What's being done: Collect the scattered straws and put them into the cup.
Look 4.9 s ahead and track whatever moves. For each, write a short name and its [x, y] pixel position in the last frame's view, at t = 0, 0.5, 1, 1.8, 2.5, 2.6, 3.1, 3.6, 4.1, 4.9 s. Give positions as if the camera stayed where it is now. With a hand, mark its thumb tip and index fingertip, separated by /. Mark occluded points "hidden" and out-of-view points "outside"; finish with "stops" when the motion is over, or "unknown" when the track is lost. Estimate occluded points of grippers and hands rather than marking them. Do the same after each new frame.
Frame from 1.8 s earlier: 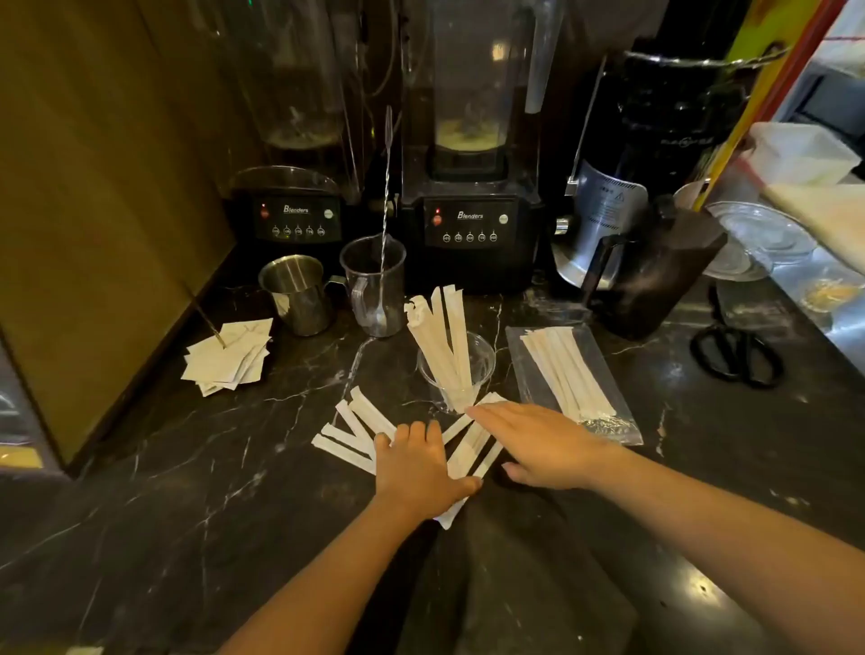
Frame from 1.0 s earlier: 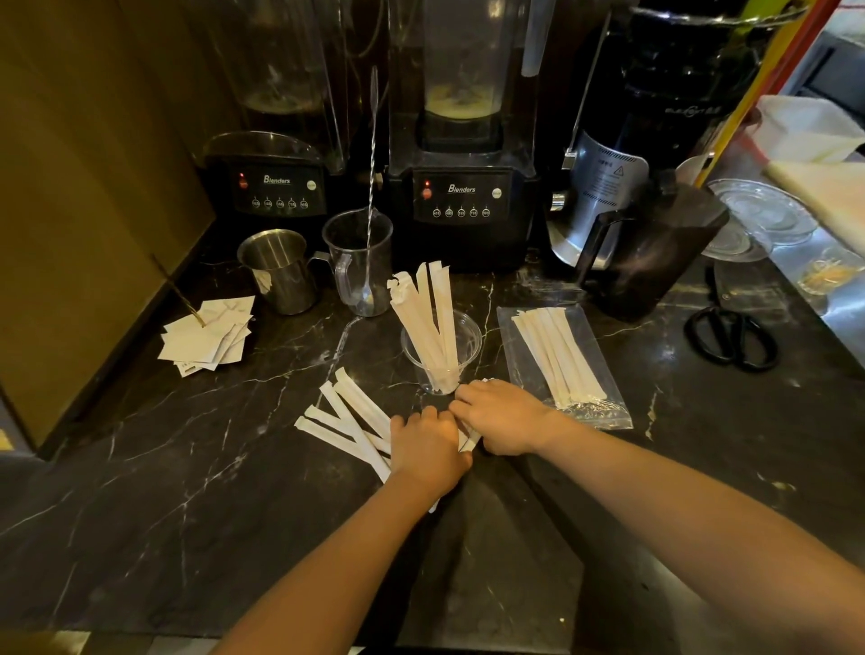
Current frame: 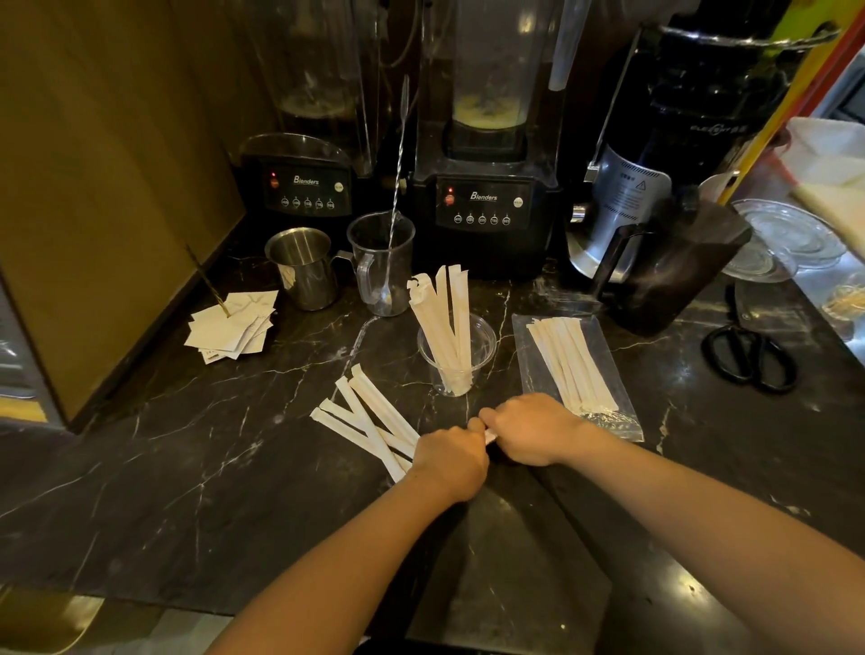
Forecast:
bunch of paper-wrapped straws: [487, 438] [437, 388] [359, 340] [292, 416] [293, 439] [294, 441] [302, 437] [347, 385] [400, 345] [453, 390]
bunch of paper-wrapped straws: [373, 427] [373, 427] [373, 427] [365, 420] [376, 419] [376, 417] [392, 398] [379, 357] [416, 335] hidden
left hand: [484, 439]/[475, 426] [419, 395]/[424, 366] [346, 316]/[361, 292] [300, 342]/[298, 372] [305, 365]/[299, 399] [306, 368]/[300, 402] [318, 368]/[314, 391] [369, 328]/[387, 328] [422, 301]/[432, 309] [489, 400]/[490, 377]
right hand: [491, 428]/[488, 418] [432, 393]/[439, 382] [357, 370]/[355, 400] [351, 432]/[394, 373] [395, 434]/[393, 419] [399, 433]/[394, 417] [409, 418]/[409, 406] [370, 371]/[357, 386] [398, 363]/[405, 325] [428, 420]/[428, 377]

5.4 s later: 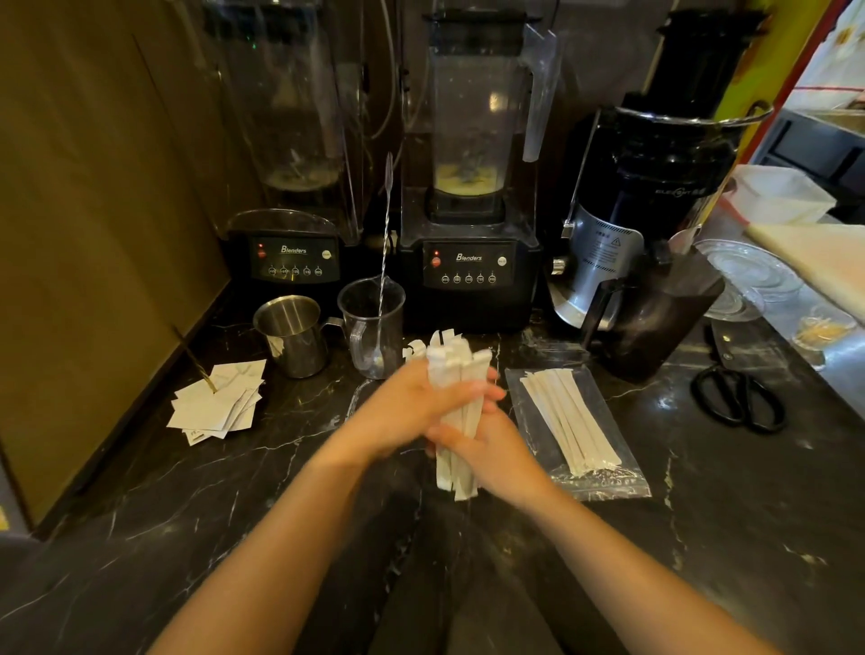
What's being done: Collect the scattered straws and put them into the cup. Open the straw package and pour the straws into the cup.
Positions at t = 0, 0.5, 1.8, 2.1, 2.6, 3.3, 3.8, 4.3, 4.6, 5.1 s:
bunch of paper-wrapped straws: [457, 416] [461, 352] hidden hidden hidden hidden hidden hidden hidden hidden
clear plastic zip bag: [574, 429] [574, 429] [574, 429] [574, 429] [574, 429] [567, 424] [571, 419] [597, 434] [608, 412] [604, 437]
left hand: [494, 382]/[505, 376] [480, 314]/[494, 317] [441, 382]/[432, 315] [471, 349]/[458, 284] [594, 427]/[587, 373] [580, 493]/[564, 460] [586, 474]/[582, 460] [620, 415]/[614, 429] [637, 353]/[645, 375] [636, 362]/[646, 393]
right hand: [420, 422]/[416, 397] [434, 355]/[432, 339] [447, 392]/[458, 324] [471, 365]/[490, 302] [600, 406]/[630, 359] [608, 472]/[637, 449] [610, 464]/[626, 454] [624, 383]/[626, 402] [620, 348]/[627, 366] [599, 383]/[618, 392]

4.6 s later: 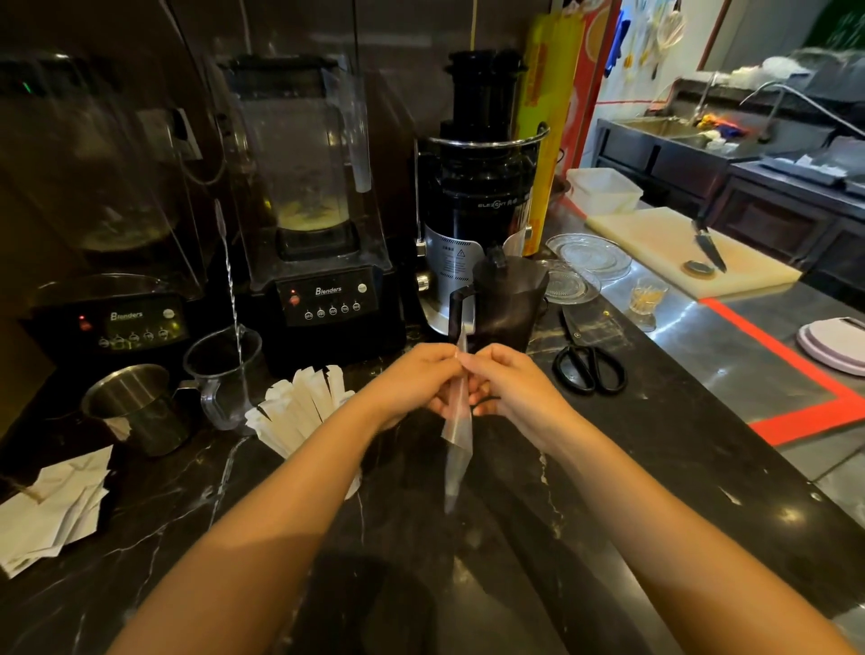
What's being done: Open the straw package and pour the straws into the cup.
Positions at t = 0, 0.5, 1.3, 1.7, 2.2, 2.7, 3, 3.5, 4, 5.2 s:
clear plastic zip bag: [459, 416] [456, 439] [455, 441] [456, 442] [461, 439] [466, 429] [469, 420] [467, 396] [487, 424] [325, 330]
pack of white wrapped straws: hidden hidden hidden hidden hidden [474, 425] [477, 420] [468, 410] [475, 421] [313, 317]
left hand: [471, 356]/[480, 374] [470, 364]/[486, 390] [471, 383]/[474, 394] [471, 374]/[476, 395] [462, 378]/[472, 391] [441, 387]/[434, 395] [427, 377]/[418, 380] [457, 345]/[450, 347] [500, 374]/[494, 377] [326, 321]/[333, 287]
right hand: [454, 355]/[462, 371] [442, 392]/[459, 396] [455, 389]/[458, 394] [463, 385]/[459, 398] [470, 378]/[467, 393] [502, 386]/[506, 400] [531, 383]/[536, 399] [530, 396]/[532, 410] [501, 372]/[465, 405] [327, 323]/[316, 292]

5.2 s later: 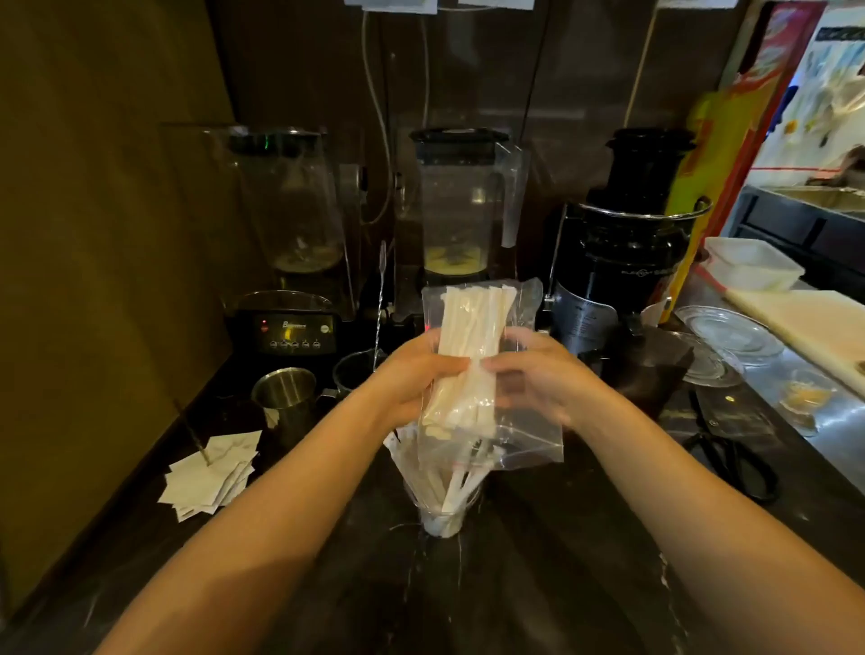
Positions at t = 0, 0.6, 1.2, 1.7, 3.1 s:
clear plastic zip bag: [487, 375] [438, 396] [443, 366] [489, 286] [573, 492]
pack of white wrapped straws: [466, 359] [429, 400] [432, 443] hidden hidden
left hand: [475, 364]/[485, 334] [433, 389]/[438, 349] [415, 335]/[436, 324] [448, 246]/[467, 238] [571, 534]/[553, 487]
right hand: [475, 366]/[468, 335] [438, 390]/[428, 355] [457, 357]/[455, 330] [541, 296]/[529, 304] [587, 528]/[598, 496]

